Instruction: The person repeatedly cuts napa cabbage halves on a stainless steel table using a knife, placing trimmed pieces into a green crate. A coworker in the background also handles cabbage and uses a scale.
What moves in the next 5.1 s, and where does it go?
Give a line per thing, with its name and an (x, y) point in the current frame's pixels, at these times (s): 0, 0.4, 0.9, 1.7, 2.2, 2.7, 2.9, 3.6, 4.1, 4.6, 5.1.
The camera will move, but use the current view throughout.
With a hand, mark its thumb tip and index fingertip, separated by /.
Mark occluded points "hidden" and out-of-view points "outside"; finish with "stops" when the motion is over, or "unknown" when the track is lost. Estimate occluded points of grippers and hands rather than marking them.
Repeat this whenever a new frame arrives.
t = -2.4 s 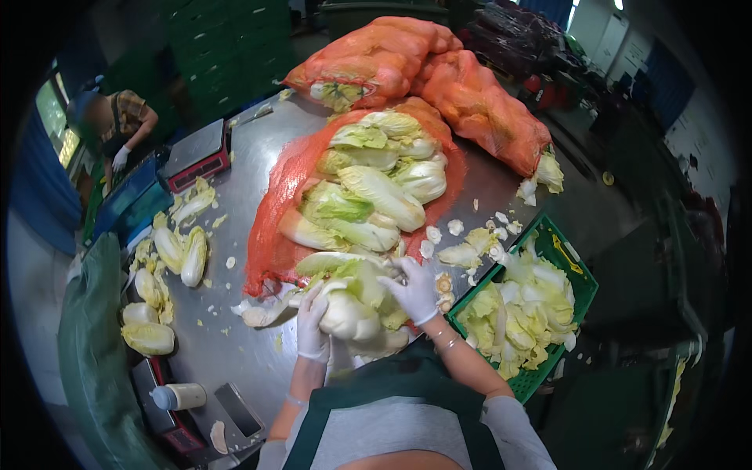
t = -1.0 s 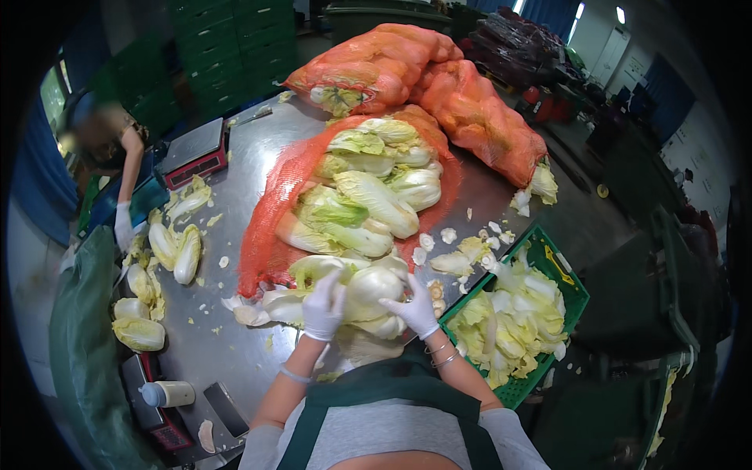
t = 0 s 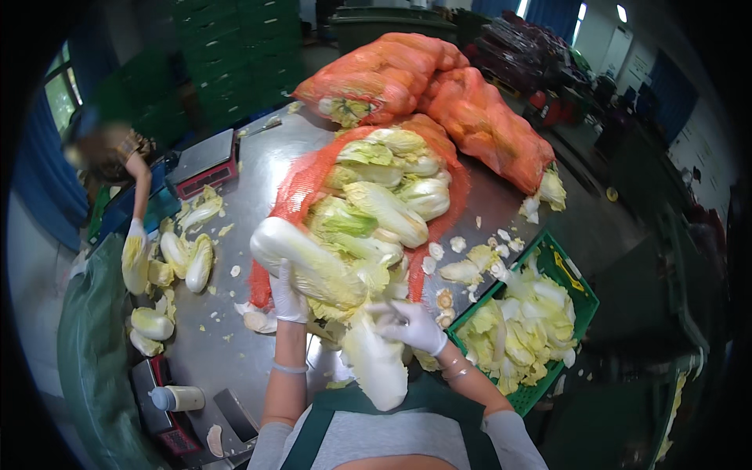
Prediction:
curved knife: (385, 313) (347, 276) (364, 264) hidden hidden (367, 289) hidden hidden hidden (424, 287) (456, 339)
napa cabbage: (305, 263) (289, 268) (275, 275) (189, 301) (209, 329) stops
napa cabbage: (387, 213) (387, 213) (387, 213) (387, 213) (387, 213) (387, 213) (387, 213) (387, 213) (396, 219) (384, 281) (302, 280)
bunch of loose cabbage leaves: hidden hidden hidden (370, 326) (363, 328) (357, 330) (341, 331) hidden hidden hidden hidden
left hand: (284, 260)/(281, 247) (258, 269)/(267, 253) (241, 282)/(258, 259) (174, 321)/(183, 316) (233, 277)/(216, 273) (346, 376)/(326, 340) (354, 370)/(340, 346) (428, 316)/(433, 304) (386, 287)/(388, 281) (381, 305)/(396, 293) (294, 306)/(310, 278)
right hand: (379, 332)/(374, 304) (345, 308)/(351, 278) (349, 303)/(345, 289) (537, 288)/(542, 281) (371, 295)/(378, 271) (376, 307)/(384, 281) (371, 312)/(372, 301) (456, 257)/(465, 238) (415, 251)/(422, 225) (420, 305)/(409, 300) (437, 352)/(435, 348)

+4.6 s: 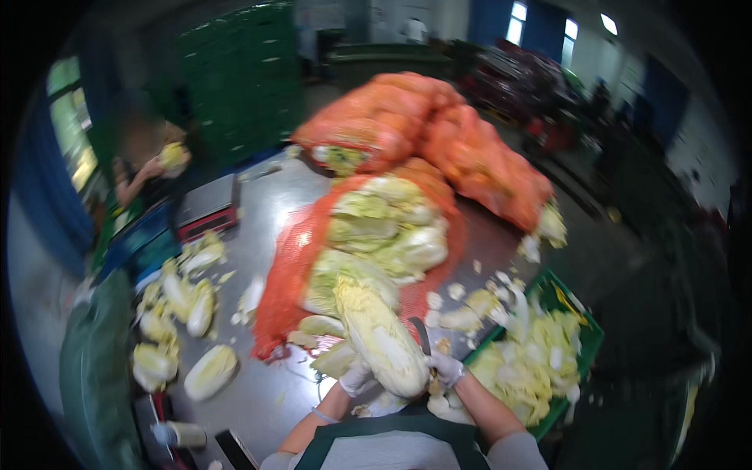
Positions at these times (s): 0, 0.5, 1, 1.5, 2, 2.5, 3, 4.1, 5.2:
curved knife: (422, 337) (455, 385) (349, 382) (333, 378) (317, 374) (421, 300) hidden hidden hidden
napa cabbage: (380, 336) (299, 335) (321, 349) (312, 353) (311, 351) (311, 367) (308, 355) (348, 344) (351, 354)
left hand: (376, 359)/(393, 345) (290, 361)/(307, 333) (292, 353)/(323, 334) (289, 362)/(314, 341) (282, 357)/(304, 340) (326, 370)/(309, 347) (294, 373)/(317, 347) (342, 369)/(337, 343) (329, 356)/(350, 350)
right hand: (418, 355)/(407, 350) (437, 399)/(434, 395) (377, 389)/(372, 373) (375, 351)/(371, 338) (350, 373)/(344, 360) (421, 320)/(425, 317) (351, 405)/(347, 379) (383, 358)/(384, 342) (407, 336)/(403, 325)

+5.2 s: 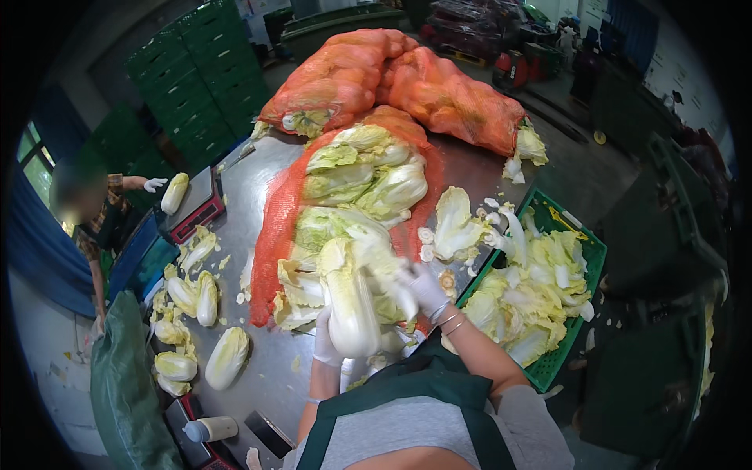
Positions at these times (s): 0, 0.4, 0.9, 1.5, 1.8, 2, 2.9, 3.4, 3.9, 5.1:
curved knife: hidden (378, 311) (420, 248) (367, 313) (366, 303) (387, 310) (453, 221) hidden hidden hidden
napa cabbage: (349, 300) (334, 296) (329, 308) (334, 303) (338, 300) (342, 304) (332, 319) (329, 308) (242, 318) (186, 326)
left hand: (328, 305)/(348, 297) (315, 311)/(334, 294) (310, 313)/(333, 299) (312, 323)/(336, 303) (329, 318)/(334, 295) (324, 321)/(333, 297) (295, 325)/(325, 307) (297, 304)/(337, 283) (221, 326)/(238, 299) (353, 275)/(345, 267)
right hand: (399, 269)/(394, 260) (370, 321)/(368, 299) (412, 275)/(411, 257) (368, 335)/(370, 302) (374, 331)/(373, 302) (382, 321)/(378, 297) (438, 244)/(450, 225) (444, 307)/(439, 291) (556, 299)/(560, 290) (376, 243)/(380, 236)

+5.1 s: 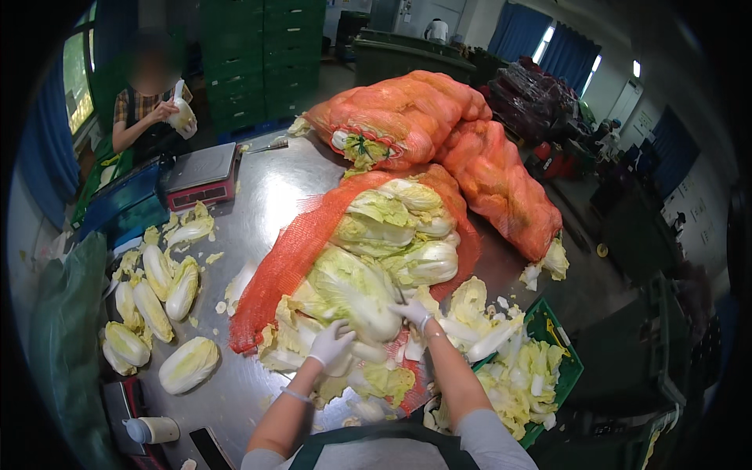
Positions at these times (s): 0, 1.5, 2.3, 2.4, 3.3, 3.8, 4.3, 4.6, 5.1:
curved knife: hidden hidden hidden hidden (484, 373) (437, 370) (425, 364) (418, 362) (384, 373)
green-leafed napa cabbage: (356, 294) (351, 336) (412, 329) (482, 322) hidden hidden hidden hidden hidden
napa cabbage: hidden hidden hidden hidden (331, 306) (326, 303) (315, 288) (349, 348) (352, 350)
left hand: (355, 335)/(347, 321) (359, 388)/(357, 362) (381, 361)/(386, 329) (389, 358)/(394, 331) (325, 374)/(321, 359) (322, 308)/(341, 287) (295, 290)/(305, 273) (297, 340)/(327, 322) (330, 349)/(359, 336)
right hand: (388, 310)/(391, 301) (385, 390)/(398, 359) (417, 369)/(399, 359) (477, 371)/(465, 356) (470, 384)/(460, 379) (428, 385)/(417, 383) (411, 383)/(408, 372) (389, 390)/(395, 348) (403, 381)/(413, 350)

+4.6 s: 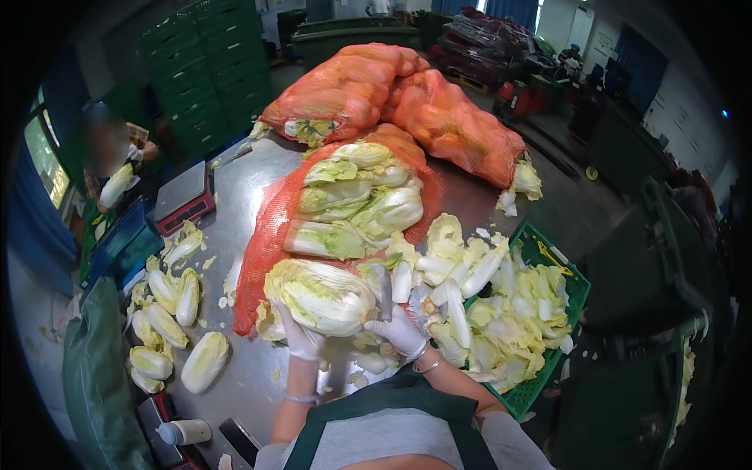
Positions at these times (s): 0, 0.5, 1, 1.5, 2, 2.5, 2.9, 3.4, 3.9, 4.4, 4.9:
curved knife: (385, 294) (358, 313) (345, 328) (427, 270) (345, 310) (394, 276) (381, 294) (421, 267) (361, 303) (400, 305) (396, 306)
napa cabbage: (321, 296) (325, 298) (340, 305) (327, 319) (333, 309) (328, 303) (318, 303) (331, 322) (345, 309) (349, 313) (342, 312)
left hand: (275, 301)/(300, 281) (307, 304)/(333, 287) (309, 309)/(335, 295) (297, 322)/(320, 300) (304, 316)/(326, 298) (299, 316)/(325, 298) (312, 335)/(320, 312) (312, 341)/(342, 323) (351, 336)/(340, 307) (339, 332)/(353, 316) (331, 331)/(335, 313)
right hand: (362, 325)/(364, 287) (380, 318)/(378, 283) (374, 318)/(366, 287) (421, 285)/(421, 267) (372, 300)/(362, 271) (386, 295)/(381, 289) (369, 309)/(364, 303) (420, 275)/(430, 266) (370, 320)/(370, 296) (393, 309)/(398, 291) (379, 319)/(378, 303)

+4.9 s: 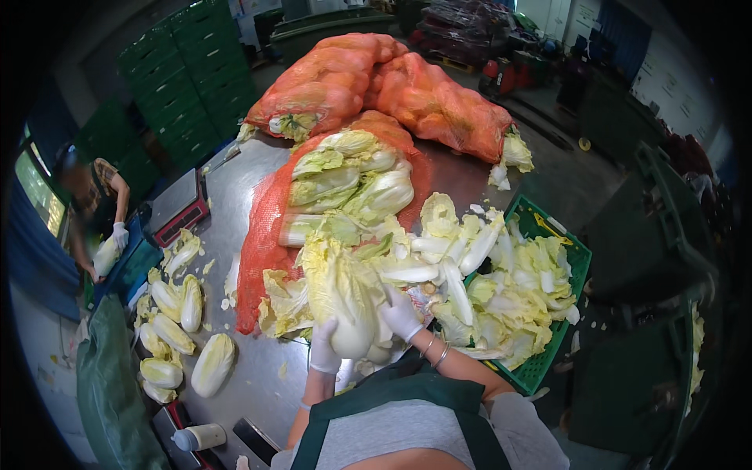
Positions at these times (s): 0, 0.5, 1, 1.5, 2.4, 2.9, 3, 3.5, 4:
curved knife: (395, 287) (391, 288) (406, 269) (421, 250) (448, 265) (367, 309) (369, 307) hidden hidden
napa cabbage: (342, 297) (330, 294) (346, 284) (327, 293) (342, 317) (326, 295) (330, 298) (332, 308) (335, 331)
left hand: (332, 317)/(335, 300) (308, 309)/(325, 291) (331, 302)/(317, 283) (306, 315)/(321, 293) (309, 316)/(337, 300) (322, 323)/(324, 298) (331, 322)/(326, 297) (309, 310)/(332, 298) (316, 330)/(340, 323)
right hand: (380, 303)/(378, 287) (377, 309)/(377, 291) (358, 326)/(366, 299) (419, 259)/(435, 250) (438, 268)/(418, 272) (359, 325)/(359, 298) (362, 325)/(362, 299) (416, 289)/(414, 276) (451, 279)/(460, 263)

